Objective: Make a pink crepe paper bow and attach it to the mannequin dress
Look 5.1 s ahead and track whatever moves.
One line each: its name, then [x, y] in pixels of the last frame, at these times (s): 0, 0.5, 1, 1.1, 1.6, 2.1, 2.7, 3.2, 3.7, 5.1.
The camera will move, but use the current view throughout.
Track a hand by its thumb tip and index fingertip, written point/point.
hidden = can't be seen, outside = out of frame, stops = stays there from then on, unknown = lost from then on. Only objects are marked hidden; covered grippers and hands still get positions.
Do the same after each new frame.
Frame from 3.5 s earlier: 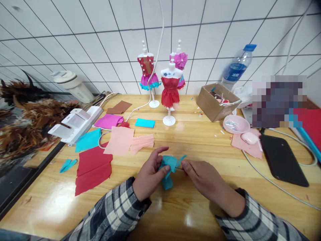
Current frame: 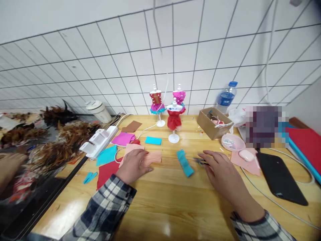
thin teal paper strip: [206, 169] [212, 171] [212, 171] [212, 171] [212, 171] [212, 171] [212, 171] [212, 171] [212, 171] [205, 163]
pleated pink crepe paper bow: [153, 158] [152, 158] [171, 171] [171, 171] [172, 174] [172, 175] [173, 174] [173, 173] [173, 172] [180, 173]
left hand: [151, 168]/[149, 155] [150, 163]/[151, 164] [169, 178]/[170, 179] [169, 176]/[170, 179] [169, 175]/[171, 177] [169, 175]/[171, 178] [170, 177]/[172, 174] [170, 174]/[172, 175] [164, 172]/[170, 173] [175, 175]/[175, 177]
right hand: [204, 165]/[196, 158] [154, 163]/[155, 163] [176, 176]/[176, 178] [176, 175]/[175, 176] [176, 175]/[175, 176] [174, 174]/[175, 177] [176, 175]/[175, 177] [174, 176]/[173, 177] [176, 172]/[177, 158] [202, 163]/[204, 161]

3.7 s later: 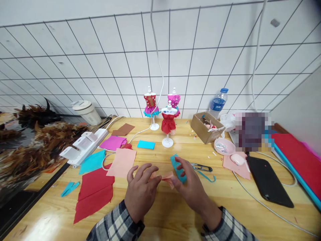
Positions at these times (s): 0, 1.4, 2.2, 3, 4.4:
thin teal paper strip: [207, 177] [199, 168] [165, 180] [165, 181] [166, 183]
pleated pink crepe paper bow: [167, 179] [174, 180] [169, 173] [170, 175] [172, 179]
left hand: [157, 180]/[163, 181] [168, 182]/[169, 185] [165, 178]/[167, 179] [165, 180]/[167, 182] [165, 184]/[169, 184]
right hand: [170, 179]/[171, 164] [197, 169]/[198, 167] [163, 181]/[173, 174] [164, 181]/[171, 165] [166, 182]/[168, 180]

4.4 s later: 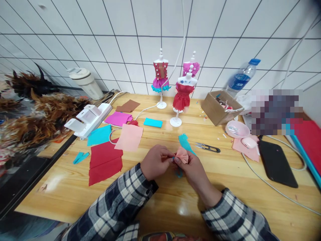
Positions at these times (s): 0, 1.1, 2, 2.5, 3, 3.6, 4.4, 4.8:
thin teal paper strip: [174, 159] [177, 160] [175, 151] [179, 151] [183, 157] [183, 160] [175, 158] [174, 155]
pleated pink crepe paper bow: [181, 156] [181, 170] [181, 153] [185, 157] [186, 157] [187, 161] [177, 154] [175, 148]
left hand: [173, 160]/[177, 160] [173, 161]/[176, 165] [173, 155]/[174, 157] [180, 163]/[180, 166] [181, 163]/[182, 161] [179, 163]/[180, 162] [173, 159]/[174, 159] [174, 155]/[174, 158]
right hand: [175, 157]/[176, 156] [180, 158]/[175, 159] [178, 158]/[179, 138] [181, 163]/[181, 160] [182, 160]/[183, 159] [185, 155]/[180, 150] [180, 161]/[179, 162] [177, 164]/[176, 164]

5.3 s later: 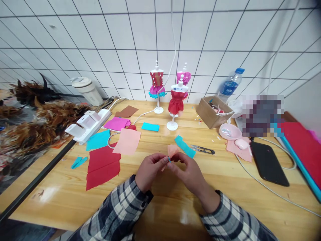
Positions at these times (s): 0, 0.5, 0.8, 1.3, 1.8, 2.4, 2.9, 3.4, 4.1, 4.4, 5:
thin teal paper strip: [170, 159] [170, 160] [170, 161] [172, 163] hidden hidden [169, 164] [168, 166] [168, 169] [172, 162] [172, 163]
pleated pink crepe paper bow: [171, 155] [173, 156] [170, 159] [174, 158] [175, 162] [174, 161] [169, 161] [167, 166] [166, 170] [168, 163] [171, 163]
left hand: [171, 158]/[171, 161] [171, 159]/[171, 165] [172, 160]/[170, 169] [173, 164]/[173, 168] [175, 164]/[175, 167] [169, 163]/[170, 161] [173, 161]/[174, 165] [170, 165]/[168, 160] [173, 168]/[168, 159] [170, 160]/[169, 153] [169, 162]/[170, 165]
right hand: [169, 164]/[170, 162] [170, 161]/[168, 160] [169, 164]/[169, 162] [172, 164]/[172, 164] [172, 164]/[174, 166] [170, 164]/[171, 166] [172, 164]/[169, 165] [188, 154]/[178, 146] [170, 168]/[169, 167] [176, 161]/[175, 161] [173, 163]/[173, 164]

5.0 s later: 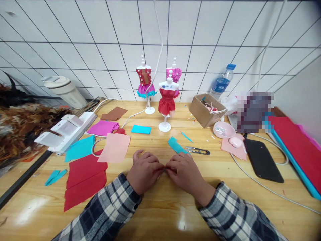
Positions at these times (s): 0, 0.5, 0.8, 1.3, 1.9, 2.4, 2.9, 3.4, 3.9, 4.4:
flat pink crepe paper sheet: [114, 148] [114, 148] [114, 148] [114, 148] [114, 148] [114, 148] [118, 147] [140, 140] stops
thin white tape roll: [98, 148] [98, 148] [98, 148] [98, 148] [98, 148] [98, 148] [101, 147] [104, 147] [88, 157] [103, 158]
red crepe paper sheet: [85, 180] [85, 180] [85, 180] [85, 180] [85, 180] [85, 180] [85, 180] [85, 180] [85, 180] [117, 156]
left hand: [162, 169]/[163, 171] [163, 168]/[166, 172] [164, 170]/[166, 173] [165, 174]/[165, 174] [159, 170]/[165, 173] [134, 160]/[138, 156] [113, 161]/[116, 156] [103, 155]/[103, 155] [88, 160]/[88, 147] [106, 160]/[102, 146]
right hand: [167, 169]/[166, 170] [168, 166]/[166, 169] [171, 171]/[170, 166] [171, 172]/[171, 174] [176, 172]/[175, 173] [193, 164]/[191, 156] [202, 159]/[199, 156] [201, 158]/[198, 157] [201, 158]/[197, 157] [200, 159]/[195, 158]

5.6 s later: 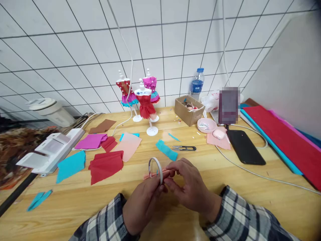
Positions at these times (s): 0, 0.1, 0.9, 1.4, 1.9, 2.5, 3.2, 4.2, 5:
thin white tape roll: [155, 171] [152, 171] [154, 172] [150, 173] [122, 152] stops
left hand: [161, 187]/[170, 173] [161, 186]/[172, 175] [158, 186]/[168, 177] [159, 184]/[162, 185] [129, 158]/[132, 155] [161, 190]/[162, 196] [165, 190]/[165, 186] [162, 189]/[169, 187] [157, 184]/[165, 190]
right hand: [168, 182]/[166, 173] [168, 183]/[166, 171] [168, 179]/[171, 179] [166, 182]/[164, 182] [173, 170]/[173, 174] [166, 185]/[168, 188] [166, 185]/[168, 187] [169, 181]/[164, 181] [164, 186]/[156, 186]

